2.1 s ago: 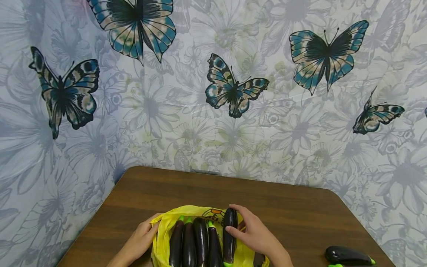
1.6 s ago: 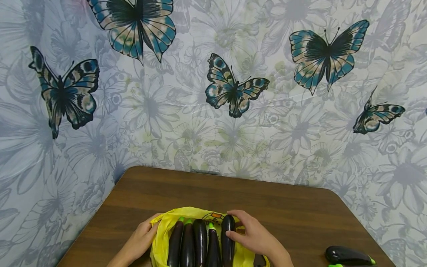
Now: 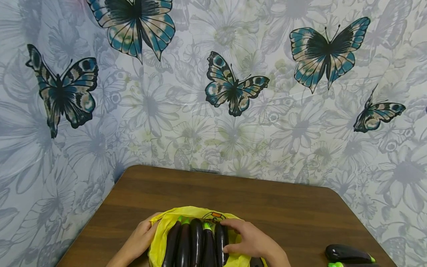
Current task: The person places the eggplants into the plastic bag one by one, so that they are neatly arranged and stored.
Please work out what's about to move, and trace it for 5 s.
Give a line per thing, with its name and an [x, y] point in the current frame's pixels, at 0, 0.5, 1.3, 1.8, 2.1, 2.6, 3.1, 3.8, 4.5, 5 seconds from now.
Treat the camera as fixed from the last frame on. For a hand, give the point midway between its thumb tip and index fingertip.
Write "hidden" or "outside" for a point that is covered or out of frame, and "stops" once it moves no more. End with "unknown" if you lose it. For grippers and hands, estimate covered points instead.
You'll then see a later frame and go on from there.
right hand: [220, 238] [214, 238] [215, 235] [219, 239] [223, 235] [234, 228] [244, 223] [258, 220] [275, 217] [287, 216]

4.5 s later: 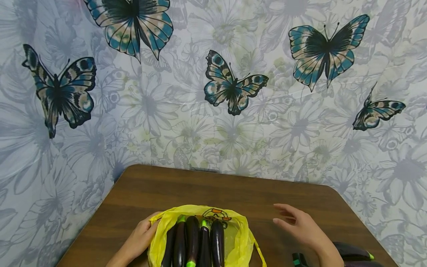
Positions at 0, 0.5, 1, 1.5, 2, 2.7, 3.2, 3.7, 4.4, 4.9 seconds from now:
dark purple eggplant: [350, 251] [350, 251] [350, 251] [350, 251] [350, 251] [332, 246] [323, 229] [317, 226] [311, 220] [310, 214]
right hand: [274, 216] [286, 215] [301, 209] [322, 208] [340, 223] [334, 232] [323, 229] [320, 228] [315, 220] [314, 212]

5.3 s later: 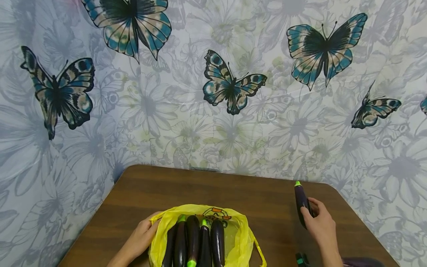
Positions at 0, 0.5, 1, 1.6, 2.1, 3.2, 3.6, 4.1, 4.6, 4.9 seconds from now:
dark purple eggplant: [302, 205] [297, 201] [295, 206] [281, 212] [269, 216] [256, 215] [244, 221] [239, 226] [235, 227] [233, 230]
right hand: [308, 203] [305, 200] [303, 207] [292, 215] [282, 217] [270, 216] [250, 222] [241, 229] [237, 231] [234, 234]

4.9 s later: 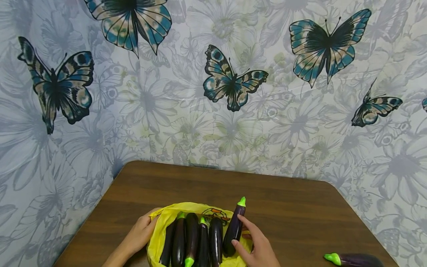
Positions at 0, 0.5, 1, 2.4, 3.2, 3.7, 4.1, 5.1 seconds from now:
dark purple eggplant: [234, 228] [228, 228] [228, 228] [230, 233] [230, 241] [227, 238] [230, 241] [232, 219]
right hand: [233, 230] [231, 237] [234, 220] [227, 213] [232, 222] [230, 243] [233, 257] [237, 234]

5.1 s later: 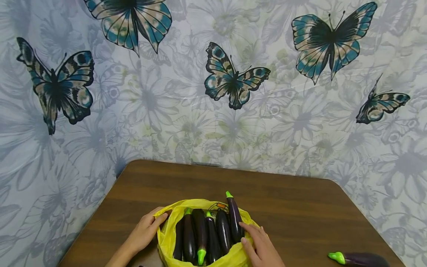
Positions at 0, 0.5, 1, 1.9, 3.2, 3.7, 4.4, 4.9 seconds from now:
dark purple eggplant: [235, 219] [234, 222] [234, 224] [231, 231] [233, 236] stops
right hand: [240, 234] [236, 240] [238, 243] [240, 245] [243, 238] [256, 232] [292, 221] [319, 224]

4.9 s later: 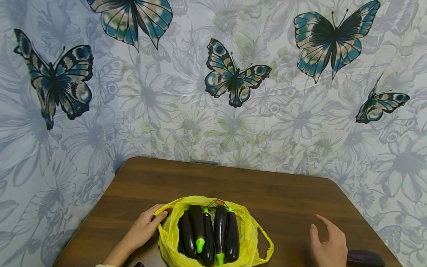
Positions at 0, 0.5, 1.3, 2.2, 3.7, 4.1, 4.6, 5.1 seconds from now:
dark purple eggplant: [359, 257] [359, 257] [372, 260] [346, 247] [321, 228] [317, 226] [313, 224] [304, 218]
right hand: [318, 223] [338, 229] [345, 246] [332, 242] [335, 244] [332, 241] [328, 233] [319, 226]

